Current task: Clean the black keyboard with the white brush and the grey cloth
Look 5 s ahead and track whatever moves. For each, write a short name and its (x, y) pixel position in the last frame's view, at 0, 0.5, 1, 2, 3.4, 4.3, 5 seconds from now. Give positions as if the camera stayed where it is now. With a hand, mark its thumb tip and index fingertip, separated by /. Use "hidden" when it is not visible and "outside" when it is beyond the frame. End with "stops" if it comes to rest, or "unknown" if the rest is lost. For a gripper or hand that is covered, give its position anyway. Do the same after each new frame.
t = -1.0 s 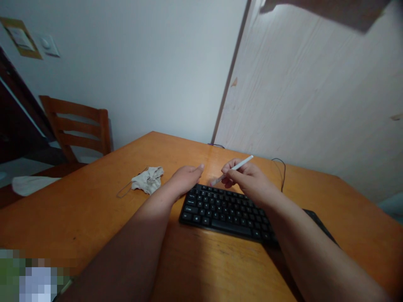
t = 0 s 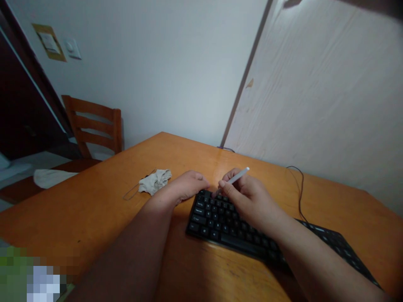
white brush: (232, 180) (219, 186) (220, 187) (218, 188) (222, 187) (224, 185) (228, 186)
left hand: (212, 187)/(206, 192) (206, 190)/(206, 194) (202, 195)/(207, 196) (203, 196)/(206, 196) (208, 198)/(211, 198) stops
right hand: (221, 183)/(222, 189) (209, 188)/(211, 193) (209, 190)/(211, 195) (210, 189)/(210, 198) (214, 190)/(215, 196) (217, 186)/(218, 192) (221, 186)/(221, 192)

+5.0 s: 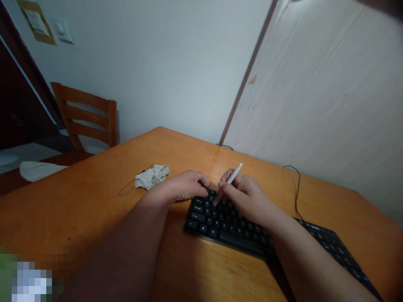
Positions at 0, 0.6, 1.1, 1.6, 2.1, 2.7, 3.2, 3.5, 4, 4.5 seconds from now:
white brush: (229, 183) (227, 182) (228, 181) (231, 183) (232, 180) (231, 181) (251, 174) (253, 187) (250, 192) (246, 193)
left hand: (206, 196)/(210, 194) (208, 196)/(211, 193) (209, 196)/(212, 195) (210, 193)/(212, 194) (211, 194)/(214, 196) (213, 195)/(215, 196) (216, 195)/(215, 194) stops
right hand: (221, 183)/(221, 189) (220, 185)/(220, 189) (221, 184)/(221, 188) (223, 186)/(226, 193) (225, 184)/(226, 189) (223, 186)/(226, 192) (241, 176)/(241, 181) (244, 190)/(243, 195) (239, 194)/(238, 201) (237, 196)/(237, 202)

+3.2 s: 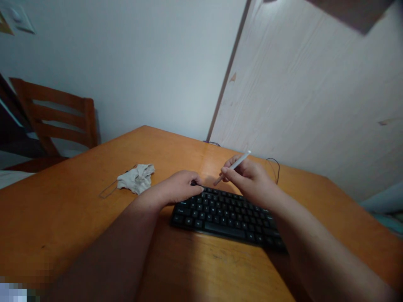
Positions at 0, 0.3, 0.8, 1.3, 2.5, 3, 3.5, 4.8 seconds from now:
white brush: (232, 168) (234, 180) (232, 185) (228, 186) (234, 182) (232, 185) (234, 184) (241, 181)
left hand: (202, 190)/(202, 190) (204, 190)/(203, 190) (203, 191)/(203, 189) (204, 190)/(203, 191) (205, 192)/(203, 189) (204, 191)/(203, 190) (205, 192)/(203, 189) (211, 193)/(207, 188)
right hand: (223, 170)/(224, 175) (226, 183)/(226, 188) (222, 187)/(221, 194) (221, 189)/(221, 195) (227, 184)/(227, 190) (226, 188)/(226, 193) (227, 185)/(227, 191) (234, 183)/(234, 186)

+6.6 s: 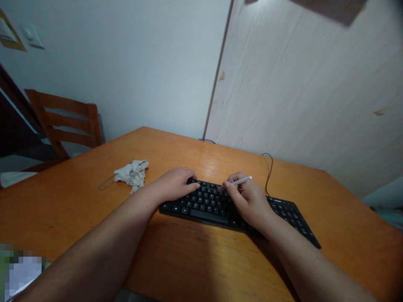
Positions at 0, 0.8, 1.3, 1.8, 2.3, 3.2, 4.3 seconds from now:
white brush: (235, 183) (236, 186) (239, 184) (240, 184) (239, 183) (246, 181) (246, 182)
right hand: (227, 184)/(227, 189) (228, 186)/(228, 191) (232, 184)/(233, 189) (233, 184)/(233, 189) (234, 183)/(234, 188) (240, 180)/(239, 184) (241, 183)/(241, 186)

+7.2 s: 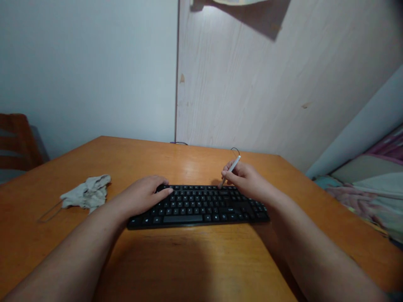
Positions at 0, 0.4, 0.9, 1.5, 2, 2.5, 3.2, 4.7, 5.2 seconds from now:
white brush: (230, 169) (238, 182) (240, 183) (239, 183) (241, 180) (241, 183) (245, 183) (249, 177) (243, 180)
left hand: (174, 190)/(171, 188) (173, 190)/(171, 188) (178, 200)/(173, 185) (183, 214)/(182, 187) stops
right hand: (225, 173)/(225, 177) (232, 185)/(231, 188) (232, 186)/(230, 190) (232, 186)/(231, 190) (236, 183)/(235, 185) (235, 188)/(235, 188) (239, 185)/(239, 188) (242, 178)/(242, 181) (238, 182)/(237, 186)

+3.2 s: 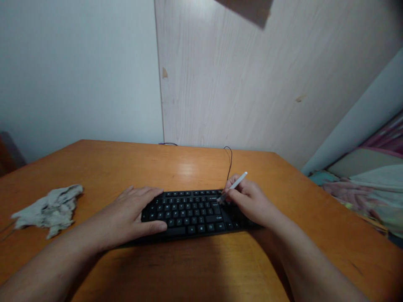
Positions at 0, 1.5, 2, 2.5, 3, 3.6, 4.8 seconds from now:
left hand: (162, 225)/(164, 196) (161, 225)/(162, 195) (161, 224)/(163, 195) (161, 225)/(164, 195) (162, 225)/(165, 196) (161, 225)/(165, 196) (173, 235)/(171, 190)
right hand: (227, 190)/(227, 193) (230, 182)/(230, 185) (226, 187)/(225, 191) (228, 192)/(227, 195) (225, 188)/(225, 192) (226, 187)/(225, 191) (227, 190)/(227, 193)

